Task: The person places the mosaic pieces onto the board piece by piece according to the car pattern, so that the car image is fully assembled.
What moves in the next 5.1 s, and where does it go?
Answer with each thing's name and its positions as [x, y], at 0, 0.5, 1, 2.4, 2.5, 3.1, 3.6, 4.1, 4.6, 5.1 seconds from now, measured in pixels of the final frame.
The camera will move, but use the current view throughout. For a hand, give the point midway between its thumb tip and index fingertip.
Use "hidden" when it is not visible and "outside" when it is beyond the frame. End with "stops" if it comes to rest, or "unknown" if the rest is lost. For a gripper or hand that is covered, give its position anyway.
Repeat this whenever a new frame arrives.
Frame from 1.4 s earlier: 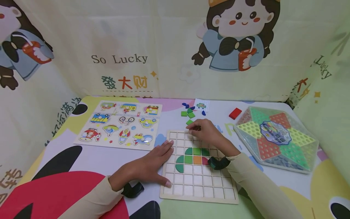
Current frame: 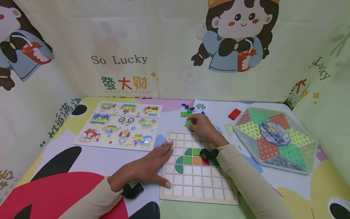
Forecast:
light green square tile: [189, 123] [189, 125] [188, 134] [188, 168] stops
right hand: [187, 124] [188, 125] [187, 135] [187, 168] [187, 169] [185, 170] [186, 167] [190, 150] [191, 131] [193, 119]

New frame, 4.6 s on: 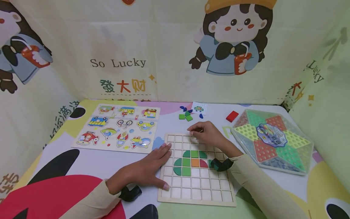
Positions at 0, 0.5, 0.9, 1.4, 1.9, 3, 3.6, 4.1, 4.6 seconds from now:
light green square tile: [189, 118] [189, 118] [189, 118] [188, 118] [186, 119] [184, 120] [192, 127] [194, 137] [195, 150]
right hand: [189, 133] [191, 121] [191, 116] [189, 117] [186, 119] [184, 120] [192, 126] [193, 135] [194, 150]

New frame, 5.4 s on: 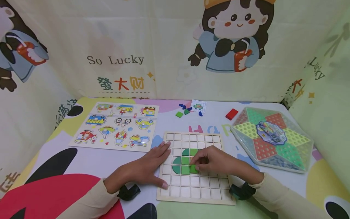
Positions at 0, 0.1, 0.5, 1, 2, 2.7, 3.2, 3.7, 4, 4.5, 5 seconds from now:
right hand: [193, 169] [193, 170] [193, 170] [190, 155] [178, 125] [180, 113] [176, 115] [176, 115] [176, 117] stops

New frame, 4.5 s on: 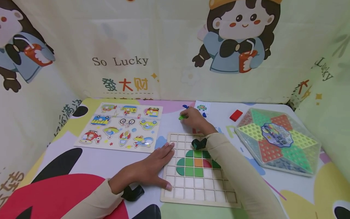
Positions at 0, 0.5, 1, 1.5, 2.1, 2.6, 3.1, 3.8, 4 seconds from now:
light green square tile: [182, 118] [182, 119] [183, 119] [183, 121] [187, 125] [190, 131] [196, 142] [203, 158] [206, 164]
right hand: [181, 118] [180, 120] [182, 120] [183, 121] [186, 125] [190, 131] [194, 142] [203, 159] [204, 164]

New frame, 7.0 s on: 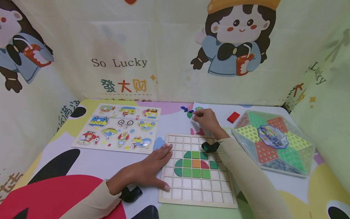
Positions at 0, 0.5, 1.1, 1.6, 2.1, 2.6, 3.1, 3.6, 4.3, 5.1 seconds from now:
dark green quarter-circle tile: [189, 115] [189, 115] [190, 113] [192, 114] [193, 119] [200, 126] [203, 138] [203, 151] [211, 172] [214, 174]
right hand: [193, 117] [189, 115] [190, 116] [191, 116] [194, 119] [200, 125] [204, 137] [204, 150] [211, 171] [211, 173]

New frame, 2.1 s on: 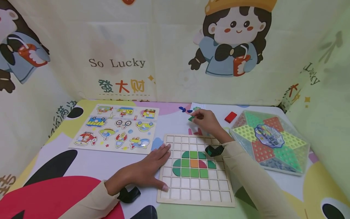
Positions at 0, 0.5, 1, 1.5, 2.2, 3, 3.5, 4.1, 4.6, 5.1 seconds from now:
dark green quarter-circle tile: [191, 119] [198, 126] [201, 138] [202, 151] [209, 171] [212, 173] stops
right hand: [192, 119] [198, 125] [202, 136] [202, 149] [209, 170] [209, 173] [205, 156] [199, 131] [203, 117] [202, 115]

